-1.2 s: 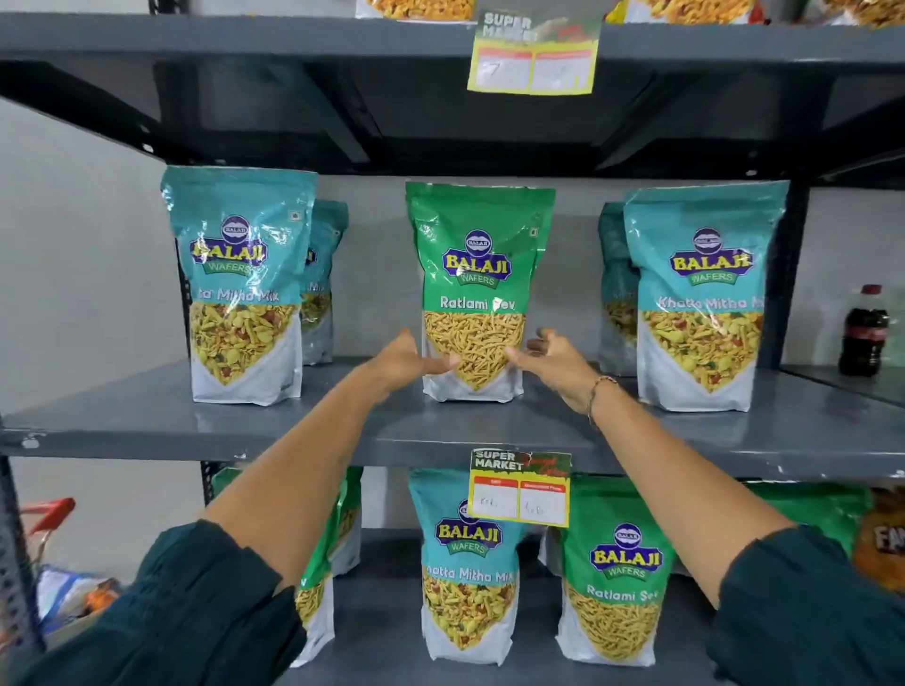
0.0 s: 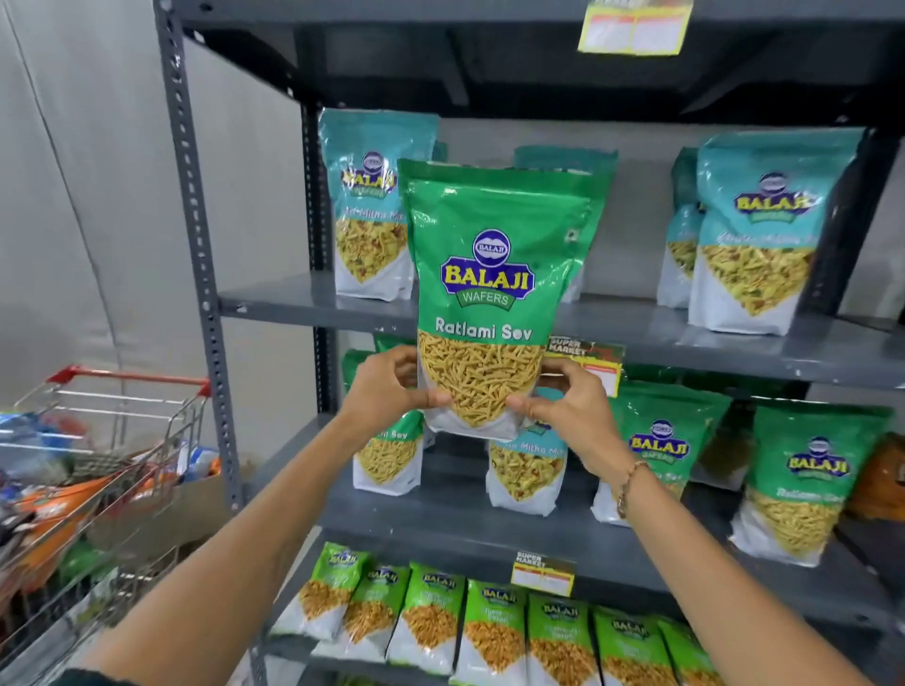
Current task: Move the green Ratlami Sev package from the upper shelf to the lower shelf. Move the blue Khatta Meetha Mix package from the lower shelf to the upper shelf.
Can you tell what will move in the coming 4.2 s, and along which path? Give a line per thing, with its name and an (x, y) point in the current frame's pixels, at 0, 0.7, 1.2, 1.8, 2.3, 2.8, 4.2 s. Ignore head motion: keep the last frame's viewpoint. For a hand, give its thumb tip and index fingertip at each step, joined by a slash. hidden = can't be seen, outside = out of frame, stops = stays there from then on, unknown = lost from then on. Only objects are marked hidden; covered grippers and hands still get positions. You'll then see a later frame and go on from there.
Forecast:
green Ratlami Sev package: (488, 297) (452, 455) (449, 437) stops
blue Khatta Mitha Mix package: (527, 446) (527, 446) (527, 446) (530, 428) (548, 443) (600, 478) (558, 206)
left hand: (455, 404)/(437, 365) (424, 512)/(408, 478) (431, 492)/(405, 462) (506, 473)/(480, 466) (514, 486)/(511, 462) (555, 528)/(549, 496) (530, 271)/(515, 252)
right hand: (505, 401)/(527, 369) (464, 515)/(481, 492) (462, 500)/(476, 480) (529, 482)/(564, 466) (537, 497)/(568, 495) (582, 549)/(614, 541) (563, 273)/(576, 250)

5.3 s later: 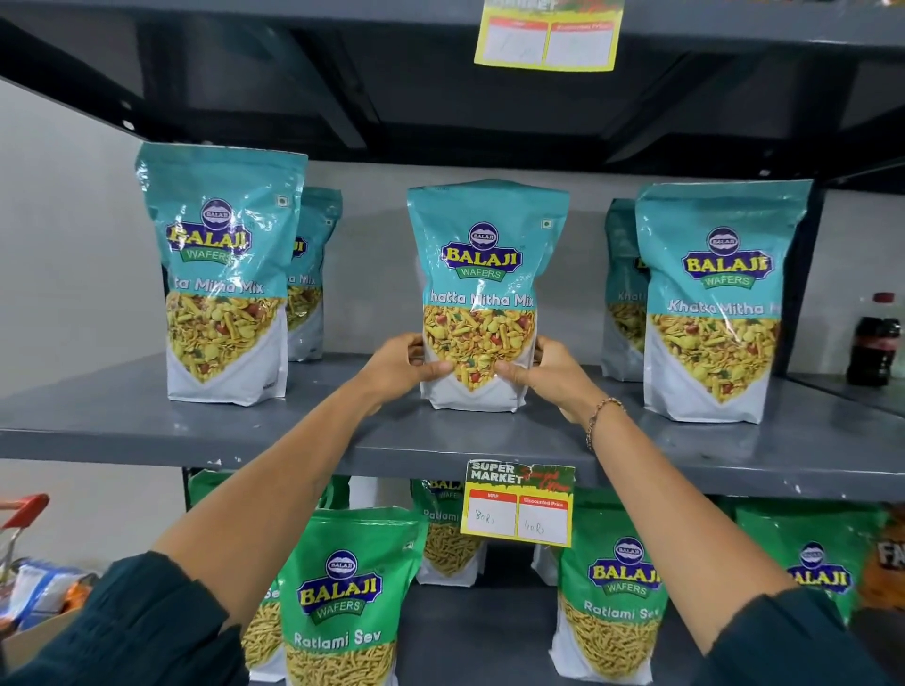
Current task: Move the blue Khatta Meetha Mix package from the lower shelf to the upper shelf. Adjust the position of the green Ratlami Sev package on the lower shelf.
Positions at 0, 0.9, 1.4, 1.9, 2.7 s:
green Ratlami Sev package: (344, 605) (344, 605) (344, 605) (348, 587) (451, 562)
left hand: (454, 368)/(444, 347) (434, 343)/(410, 326) (347, 597)/(347, 608) outside/(287, 647) (431, 653)/(401, 608)
right hand: (490, 364)/(502, 342) (532, 355)/(547, 342) (401, 640)/(397, 635) outside/(384, 651) (472, 664)/(481, 620)

